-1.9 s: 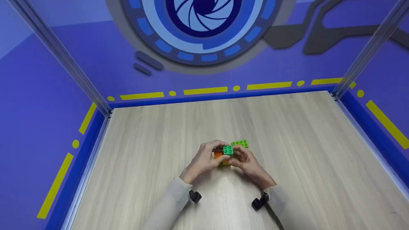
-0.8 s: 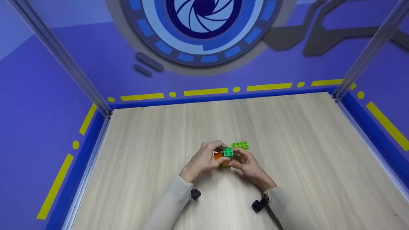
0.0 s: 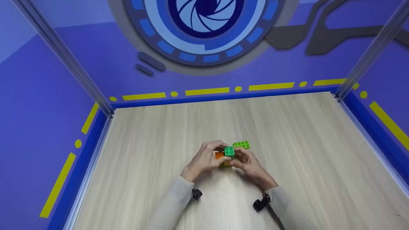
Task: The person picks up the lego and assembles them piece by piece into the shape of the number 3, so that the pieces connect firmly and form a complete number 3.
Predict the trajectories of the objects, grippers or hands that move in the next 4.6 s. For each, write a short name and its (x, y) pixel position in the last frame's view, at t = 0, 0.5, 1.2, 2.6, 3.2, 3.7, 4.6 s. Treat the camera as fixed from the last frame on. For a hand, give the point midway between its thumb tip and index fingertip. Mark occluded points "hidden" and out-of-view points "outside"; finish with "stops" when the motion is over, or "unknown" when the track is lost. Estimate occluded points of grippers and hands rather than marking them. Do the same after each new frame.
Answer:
lime green flat lego plate: (242, 145) (242, 145) (242, 145) (241, 145) (241, 145) (241, 145) (236, 138)
left hand: (232, 156) (231, 154) (226, 157) stops
right hand: (231, 159) (231, 159) (231, 159) (240, 146) (242, 147) (243, 147) (237, 141)

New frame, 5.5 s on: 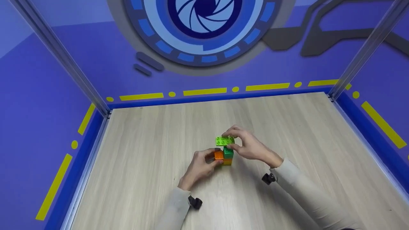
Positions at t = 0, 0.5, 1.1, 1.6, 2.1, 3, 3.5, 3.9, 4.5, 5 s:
lime green flat lego plate: (225, 141) (224, 146) (224, 148) (224, 149) (224, 149) (224, 149) (225, 149) (224, 149) (223, 149) (223, 142)
right hand: (226, 144) (226, 150) (227, 153) (227, 152) (227, 153) (227, 152) (228, 152) (229, 157) (229, 157) (231, 154)

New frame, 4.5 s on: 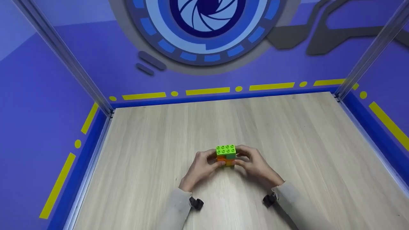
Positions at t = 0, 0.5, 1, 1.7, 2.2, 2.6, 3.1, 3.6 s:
multicolored lego stack: (226, 160) (227, 156) (228, 152) (226, 143) (226, 143) (227, 143) (226, 140) (226, 138)
lime green flat lego plate: (226, 150) (225, 143) (227, 135) (223, 128) (224, 130) (225, 131) (224, 129) (223, 128)
left hand: (227, 159) (226, 156) (223, 152) (222, 144) (223, 143) (223, 144) (221, 141) (221, 139)
right hand: (232, 158) (234, 155) (235, 150) (234, 143) (234, 142) (235, 142) (234, 140) (234, 138)

